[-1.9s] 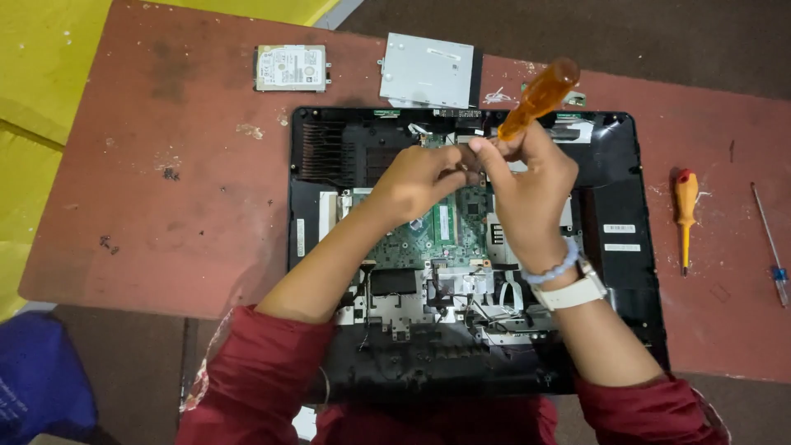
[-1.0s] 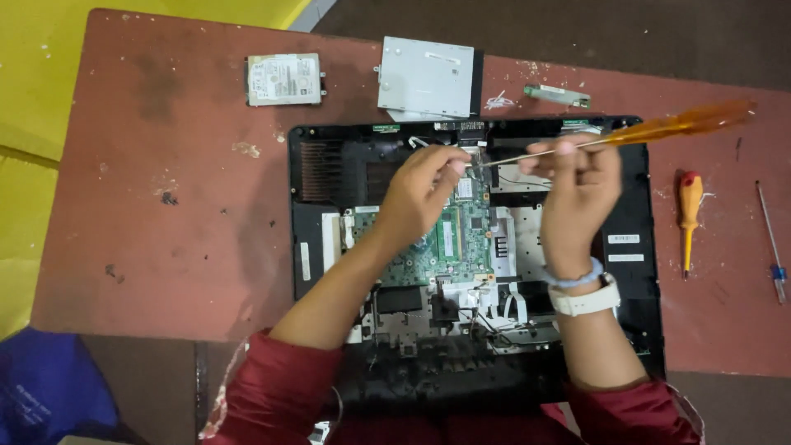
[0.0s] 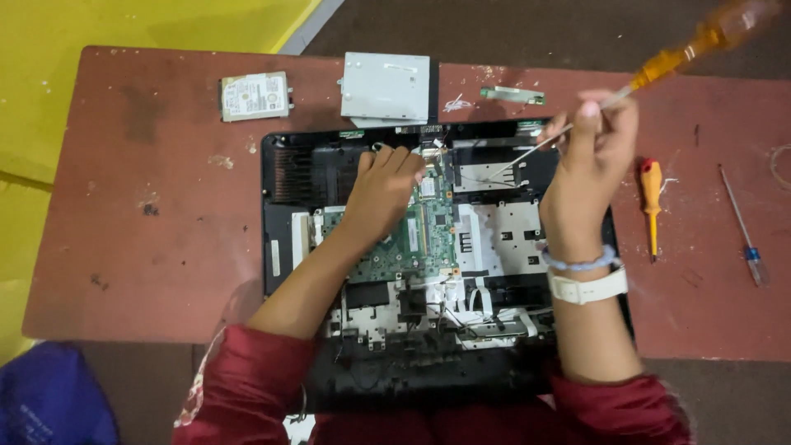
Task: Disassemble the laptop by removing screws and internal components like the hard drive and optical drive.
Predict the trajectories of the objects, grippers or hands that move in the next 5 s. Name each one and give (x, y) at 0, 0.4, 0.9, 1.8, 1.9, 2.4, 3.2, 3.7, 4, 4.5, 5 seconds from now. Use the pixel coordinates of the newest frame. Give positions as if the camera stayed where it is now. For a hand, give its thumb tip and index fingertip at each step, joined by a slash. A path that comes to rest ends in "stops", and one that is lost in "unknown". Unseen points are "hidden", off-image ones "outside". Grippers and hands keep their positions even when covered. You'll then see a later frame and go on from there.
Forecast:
long screwdriver with translucent orange handle: (643, 80) (482, 118) (455, 129) (446, 136) (442, 139) stops
left hand: (419, 175)/(416, 170) (432, 182)/(425, 178) (434, 185)/(435, 174) (414, 177)/(414, 175) (416, 180)/(416, 177) (419, 173)/(415, 170) (420, 175)/(412, 175) stops
right hand: (595, 102)/(589, 94) (492, 146)/(477, 147) (470, 159)/(458, 157) (456, 169)/(454, 166) (451, 176)/(452, 170) (449, 185)/(452, 170) (447, 189)/(449, 173) (448, 189)/(448, 171) stops

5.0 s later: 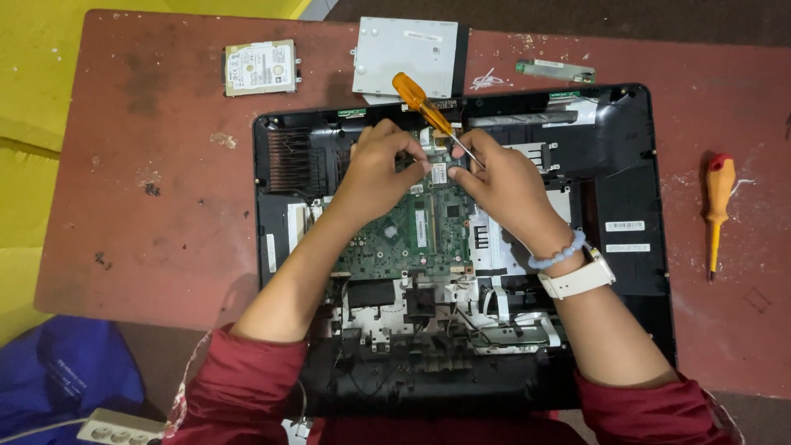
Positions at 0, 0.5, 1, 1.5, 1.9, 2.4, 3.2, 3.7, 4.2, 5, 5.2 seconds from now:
long screwdriver with translucent orange handle: (446, 127) (446, 128) (444, 129) (502, 120) (474, 268) (465, 268) stops
left hand: (425, 167)/(418, 164) (423, 166)/(418, 166) (421, 165)/(413, 154) (425, 158)/(419, 148) (417, 123)/(405, 130) (421, 134)/(407, 135) (427, 181)/(426, 161) (432, 185)/(428, 164) (429, 190)/(427, 164) (432, 192)/(426, 170) (434, 196)/(428, 174)
right hand: (456, 176)/(459, 153) (453, 175)/(458, 152) (453, 176)/(457, 150) (519, 144)/(509, 153) (498, 280)/(499, 282) (498, 168)/(506, 171) (458, 210)/(459, 210) stops

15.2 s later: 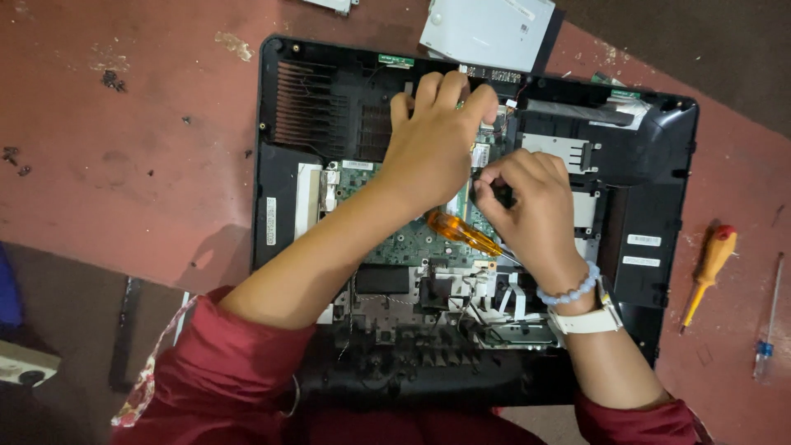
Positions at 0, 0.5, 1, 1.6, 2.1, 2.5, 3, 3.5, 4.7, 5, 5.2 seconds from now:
open black laptop chassis with green motherboard: (468, 239) (468, 239) (468, 239) (468, 239) (468, 239) (468, 239) (464, 232) (432, 204) (490, 240) stops
left hand: (434, 157)/(483, 124) (465, 134)/(477, 106) (463, 152)/(479, 113) (469, 149)/(482, 111) (463, 148)/(483, 113) (462, 175)/(478, 132) (465, 351)/(481, 293) (474, 313)/(454, 272) unknown
right hand: (481, 181)/(487, 188) (483, 177)/(490, 179) (485, 176)/(491, 180) (487, 175)/(490, 179) (479, 182)/(485, 183) (525, 189)/(527, 186) (536, 197)/(537, 199) (420, 74)/(417, 55) unknown

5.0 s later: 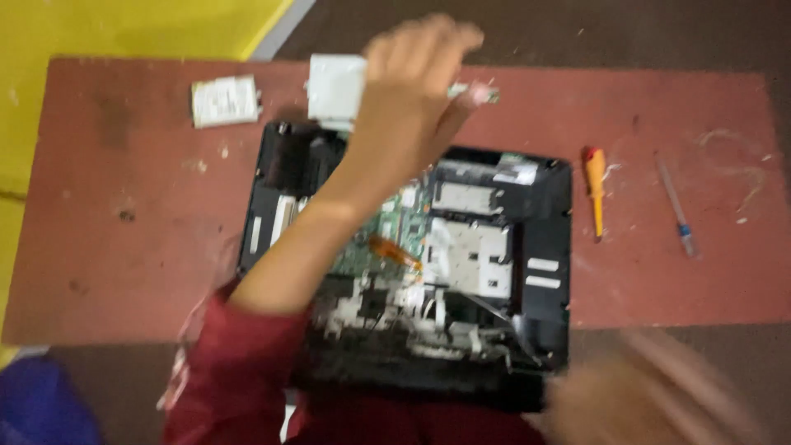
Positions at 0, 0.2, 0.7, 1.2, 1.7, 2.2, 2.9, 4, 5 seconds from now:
long screwdriver with translucent orange handle: (418, 267) (418, 267) (418, 267) (536, 298) (527, 286) (520, 279) (513, 281) (400, 403) (552, 408)
narrow green circuit board with silver cover: (475, 93) (475, 93) (486, 132) (377, 339) (406, 339) (405, 335) (407, 333) (397, 337) (399, 335)
left hand: (482, 95)/(476, 42) (492, 99)/(501, 71) (474, 147)/(476, 129) (382, 337)/(384, 337) (391, 346)/(419, 333) (391, 335)/(415, 328) (394, 333)/(411, 328) (394, 333)/(407, 329) (387, 330)/(407, 330)
right hand: (515, 361)/(537, 310) (453, 306)/(470, 268) (475, 322)/(473, 318) (546, 312)/(545, 316) (541, 303)/(543, 308) (534, 295)/(536, 303) (528, 298)/(531, 303) (433, 373)/(431, 373) (567, 424)/(567, 414)

